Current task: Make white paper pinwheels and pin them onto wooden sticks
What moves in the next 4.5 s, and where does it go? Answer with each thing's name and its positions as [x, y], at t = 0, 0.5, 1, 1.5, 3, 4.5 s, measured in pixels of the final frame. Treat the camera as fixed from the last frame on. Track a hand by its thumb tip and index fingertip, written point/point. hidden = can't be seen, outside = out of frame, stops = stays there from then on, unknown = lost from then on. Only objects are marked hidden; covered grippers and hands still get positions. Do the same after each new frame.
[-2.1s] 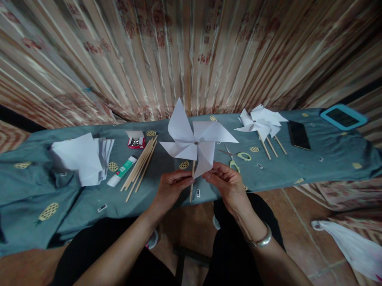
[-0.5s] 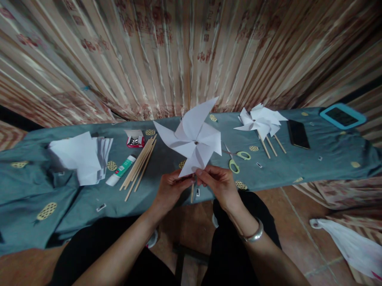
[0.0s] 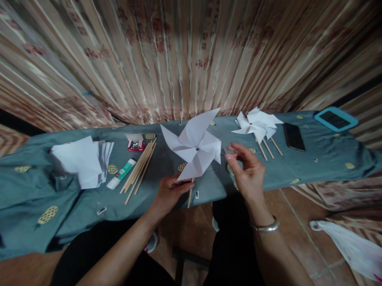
white paper pinwheel on a wooden stick: [196, 149] [197, 145] [193, 145] [187, 146] [249, 119] hidden
left hand: [195, 185]/[194, 180] [196, 184]/[194, 178] [196, 183]/[194, 178] [195, 182]/[194, 178] [210, 187]/[206, 178] [186, 194]/[188, 189]
right hand: [225, 156]/[228, 146] [220, 156]/[220, 153] [207, 165]/[208, 171] [198, 170]/[199, 179] [251, 139]/[252, 144] unknown

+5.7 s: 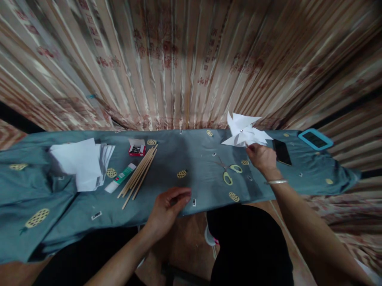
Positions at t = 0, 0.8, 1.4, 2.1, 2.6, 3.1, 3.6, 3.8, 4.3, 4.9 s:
white paper pinwheel on a wooden stick: [242, 131] [182, 160] [179, 161] [177, 166] [178, 166] [178, 167] stops
left hand: [189, 196]/[192, 192] [187, 167]/[182, 162] [185, 168]/[178, 158] [185, 171]/[179, 162] [187, 172]/[181, 166] [187, 173]/[182, 168] [187, 173]/[182, 165] [187, 173]/[182, 165] [188, 174]/[185, 167] [189, 174]/[185, 167]
right hand: [246, 149]/[248, 150] [193, 180]/[193, 182] [204, 142]/[196, 136] [171, 153]/[170, 148] [174, 160]/[179, 151] [175, 162]/[179, 155] [182, 160]/[180, 158] [185, 161]/[178, 157] [189, 158]/[182, 158] [183, 157]/[177, 154]

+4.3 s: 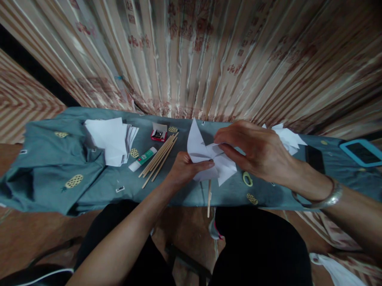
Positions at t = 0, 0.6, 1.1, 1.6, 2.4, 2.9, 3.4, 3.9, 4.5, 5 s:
right hand: [222, 148]/[214, 147] [217, 146]/[209, 141] [212, 150]/[208, 143] [216, 150]/[208, 145] [220, 152]/[208, 141] [219, 152]/[208, 141] [221, 154]/[210, 142] [223, 151]/[209, 143] [221, 154]/[205, 146] [218, 151]/[206, 144]

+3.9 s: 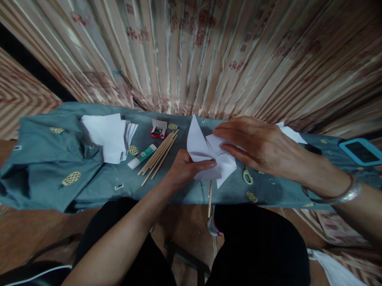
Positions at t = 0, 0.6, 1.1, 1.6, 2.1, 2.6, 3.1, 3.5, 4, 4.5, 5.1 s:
left hand: [218, 165]/[213, 156] [218, 166]/[213, 157] [218, 166]/[213, 157] [218, 166]/[213, 158] [219, 167]/[214, 159] [217, 166]/[214, 158] [215, 164]/[211, 162] [217, 164]/[211, 162] [217, 167]/[213, 165] stops
right hand: [225, 148]/[211, 140] [223, 152]/[207, 143] [220, 148]/[207, 141] [223, 149]/[209, 142] [220, 149]/[209, 141] [229, 147]/[213, 131] [226, 139]/[233, 156] [216, 159]/[234, 170] [224, 156]/[233, 168] [237, 151]/[231, 154] [231, 157]/[224, 155]

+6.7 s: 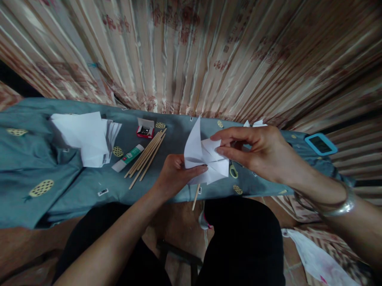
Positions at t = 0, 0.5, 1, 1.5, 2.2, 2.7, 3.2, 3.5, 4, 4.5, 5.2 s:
white paper pinwheel on a wooden stick: [205, 159] [205, 159] [204, 159] [205, 159] [210, 154] [220, 141] [245, 140] [263, 121] [283, 121] [277, 126] [269, 134]
left hand: [208, 169]/[206, 167] [208, 167]/[205, 164] [209, 167]/[205, 166] [210, 168]/[207, 167] [216, 163]/[212, 164] [229, 150]/[219, 147] [244, 152]/[234, 148] [219, 162]/[208, 151] [209, 173]/[202, 162] [199, 182]/[194, 171] [172, 193]/[179, 195]
right hand: [218, 150]/[211, 144] [221, 153]/[211, 146] [217, 156]/[214, 163] [216, 157]/[218, 166] [219, 155]/[224, 160] [271, 170]/[268, 154] [266, 180]/[250, 176] [270, 147]/[263, 150] [279, 134]/[278, 133] unknown

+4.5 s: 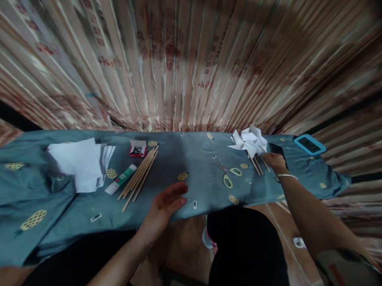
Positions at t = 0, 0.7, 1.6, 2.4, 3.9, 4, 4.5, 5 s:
white paper pinwheel on a wooden stick: [264, 133] [258, 140] stops
square sheet of white paper: [78, 162] [78, 162] [80, 168] [192, 196] [193, 179] stops
left hand: [189, 198]/[186, 186] [165, 211]/[172, 213] [174, 245]/[173, 248] [175, 213]/[183, 193] [195, 210]/[197, 191] stops

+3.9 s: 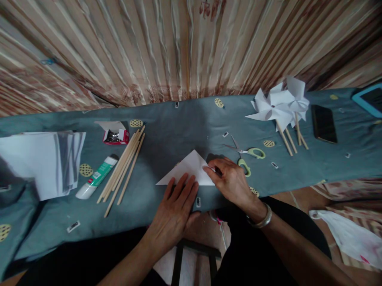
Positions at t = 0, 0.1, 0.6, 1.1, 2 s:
left hand: [197, 209]/[199, 185] [197, 209]/[199, 186] [198, 209]/[198, 186] [197, 211]/[196, 186] [169, 204]/[166, 182]
right hand: [205, 167]/[207, 171] [204, 167]/[207, 171] [202, 173]/[202, 156] [203, 182]/[206, 159] [210, 179]/[212, 165]

